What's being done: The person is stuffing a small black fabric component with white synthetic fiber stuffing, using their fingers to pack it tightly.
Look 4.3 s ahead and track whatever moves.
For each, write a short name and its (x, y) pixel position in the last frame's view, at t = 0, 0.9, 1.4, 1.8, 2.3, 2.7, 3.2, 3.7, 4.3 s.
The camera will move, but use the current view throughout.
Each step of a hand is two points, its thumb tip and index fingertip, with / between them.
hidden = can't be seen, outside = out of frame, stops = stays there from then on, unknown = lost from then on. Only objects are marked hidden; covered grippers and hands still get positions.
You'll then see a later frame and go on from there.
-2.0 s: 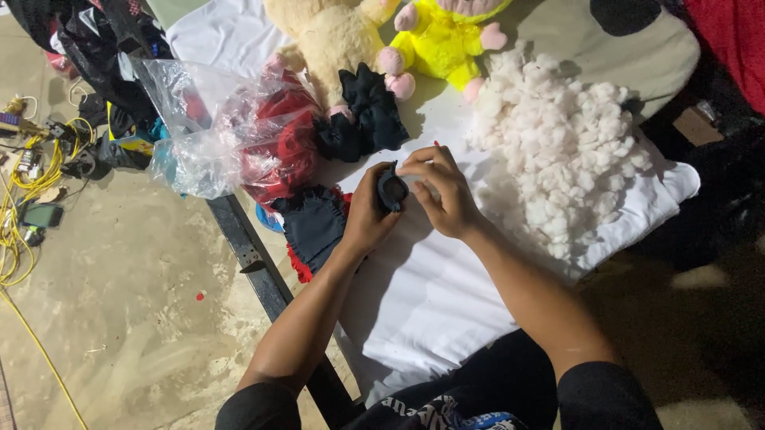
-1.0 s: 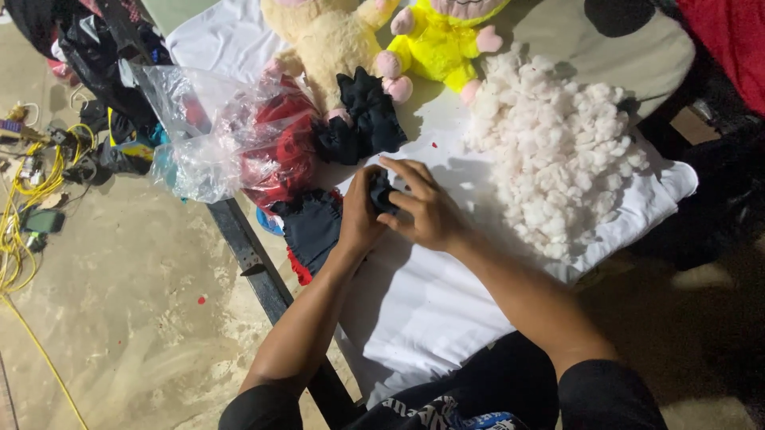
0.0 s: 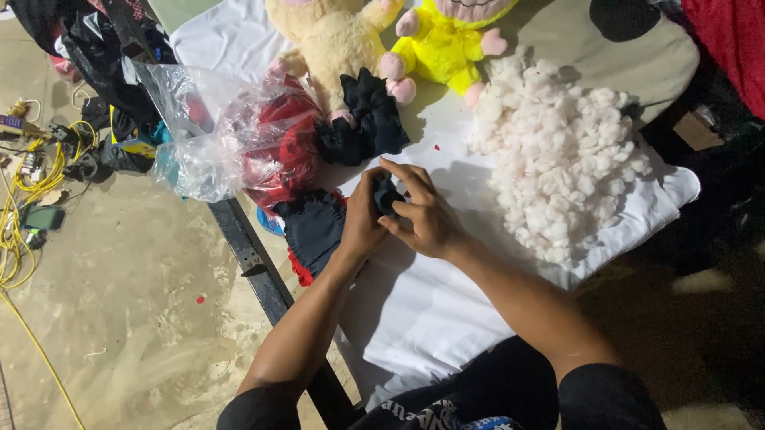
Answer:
small black fabric piece: (385, 196) (383, 198) (367, 190) (372, 191) (383, 198) (377, 193) stops
small clear plastic tool: hidden hidden (436, 191) (420, 191) (403, 190) stops
left hand: (400, 206)/(390, 171) (398, 212)/(387, 172) (388, 195)/(373, 169) (393, 191)/(383, 185) (410, 205)/(397, 188) (400, 193)/(388, 186) (401, 198)/(391, 187) (399, 197)/(389, 178) (400, 196)/(389, 175)
right hand: (376, 218)/(393, 212) (392, 212)/(394, 207) (455, 143)/(451, 136) (417, 192)/(418, 194) (409, 188)/(406, 189) (413, 176)/(414, 181) (411, 180)/(410, 187) (414, 194)/(403, 184) (413, 189)/(410, 187)

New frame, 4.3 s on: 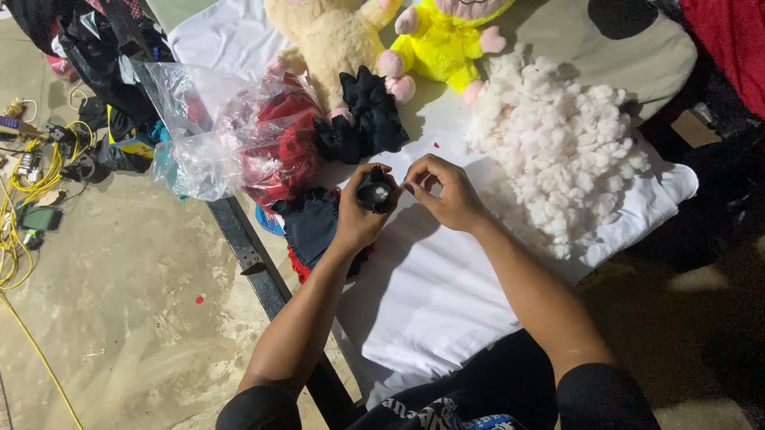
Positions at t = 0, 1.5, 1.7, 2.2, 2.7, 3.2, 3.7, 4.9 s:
small black fabric piece: (377, 191) (371, 187) (372, 187) (377, 192) (369, 189) (358, 186) (354, 186) (368, 189)
left hand: (399, 192)/(388, 171) (393, 189)/(382, 178) (395, 189)/(385, 179) (399, 193)/(392, 186) (392, 187)/(382, 182) (374, 183)/(366, 177) (370, 189)/(365, 174) (394, 194)/(385, 172)
right hand: (412, 185)/(409, 183) (424, 169)/(422, 174) (412, 173)/(416, 181) (408, 196)/(402, 188) (408, 191)/(407, 191) (404, 186)/(404, 191) (411, 179)/(419, 185) (424, 171)/(409, 172)

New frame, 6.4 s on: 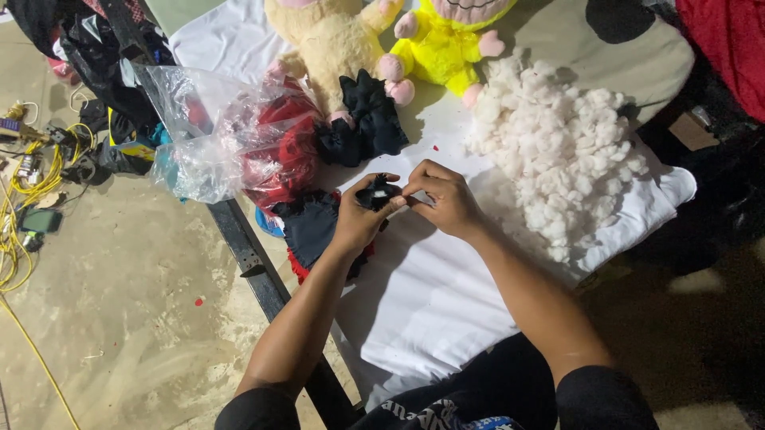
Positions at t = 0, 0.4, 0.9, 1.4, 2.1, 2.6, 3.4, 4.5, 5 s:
small clear plastic tool: (404, 198) (400, 180) (403, 183) (408, 182) (402, 181) (400, 180) (405, 182) (402, 193) (398, 190)
left hand: (406, 200)/(396, 179) (391, 206)/(376, 163) (393, 217)/(386, 167) (392, 213)/(384, 167) stops
right hand: (403, 197)/(403, 198) (411, 179)/(411, 178) (409, 175)/(406, 186) (416, 176)/(428, 196) (412, 177)/(400, 174) (411, 176)/(394, 176) (410, 178)/(416, 193) (402, 190)/(419, 205) (402, 186)/(396, 188)

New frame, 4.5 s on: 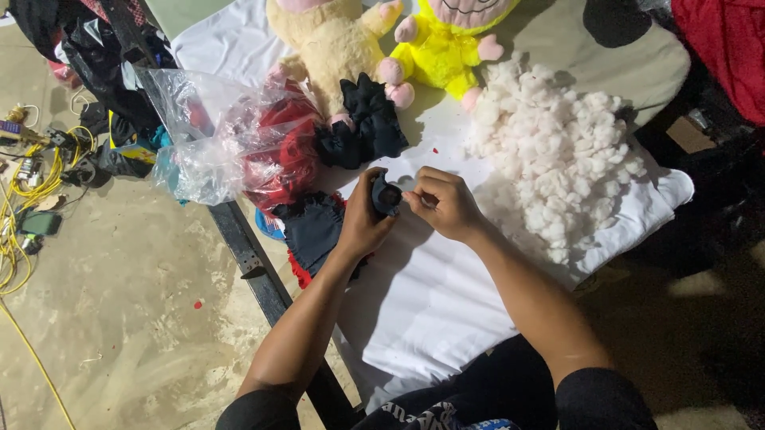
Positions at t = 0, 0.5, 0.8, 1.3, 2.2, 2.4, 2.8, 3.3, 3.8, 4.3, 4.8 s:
small clear plastic tool: (404, 195) (400, 192) (404, 186) (400, 188) (402, 193) (398, 193) (409, 181) (417, 172) (402, 189) (408, 182) (400, 191)
right hand: (404, 192)/(421, 207) (404, 187)/(397, 190) (407, 185)/(400, 181) (405, 188)/(406, 182) (404, 188)/(407, 188) (400, 191)/(402, 191) (425, 175)/(406, 165) (433, 164)/(427, 154) (403, 190)/(417, 194) (424, 181)/(423, 184) (401, 192)/(402, 184)

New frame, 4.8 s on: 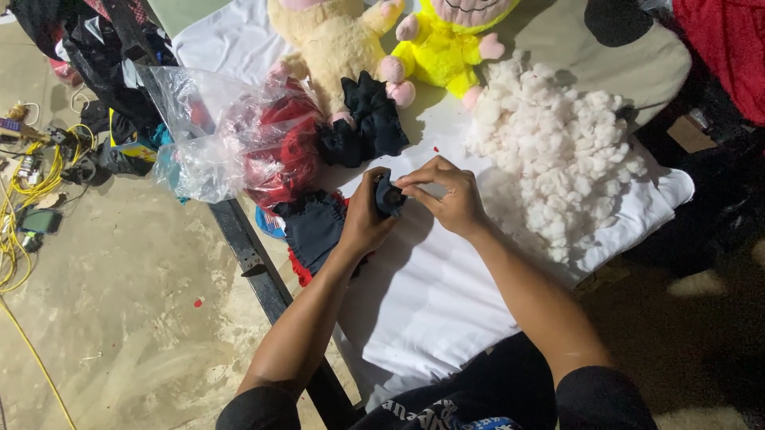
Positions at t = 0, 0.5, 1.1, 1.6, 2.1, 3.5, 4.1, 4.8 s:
left hand: (396, 213)/(388, 170) (398, 214)/(390, 169) (397, 208)/(386, 165) (400, 211)/(388, 161) (398, 207)/(385, 159) (387, 211)/(378, 157) (399, 216)/(391, 157) (375, 174)/(384, 186)
right hand: (401, 189)/(402, 181) (394, 197)/(400, 196) (384, 219)/(405, 208) (390, 206)/(399, 204) (386, 204)/(392, 192) (385, 207)/(395, 203) (398, 201)/(402, 199) (396, 208)/(405, 216)

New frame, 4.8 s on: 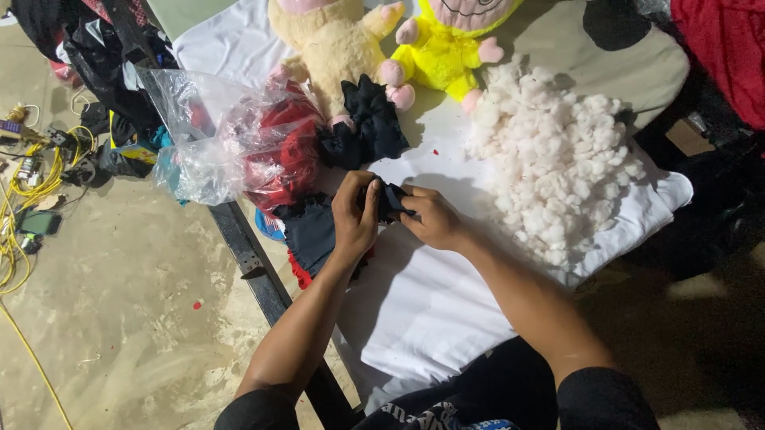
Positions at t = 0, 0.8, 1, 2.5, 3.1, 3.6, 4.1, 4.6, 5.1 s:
small black fabric piece: (385, 201) (384, 202) (383, 200) (394, 206) (390, 205) (386, 191) (354, 177) (359, 181) (368, 190)
left hand: (374, 177)/(384, 189) (368, 180)/(380, 188) (362, 178)/(376, 186) (388, 187)/(392, 199) (380, 182)/(385, 194) (385, 192)/(381, 173) (373, 183)/(343, 159) (375, 191)/(365, 169) (388, 195)/(379, 185)
right hand: (396, 211)/(405, 219) (398, 210)/(393, 210) (400, 210)/(396, 204) (399, 221)/(416, 225) (395, 223)/(407, 217) (399, 210)/(413, 216) (441, 162)/(431, 149) (423, 209)/(419, 193) (419, 201)/(417, 197)

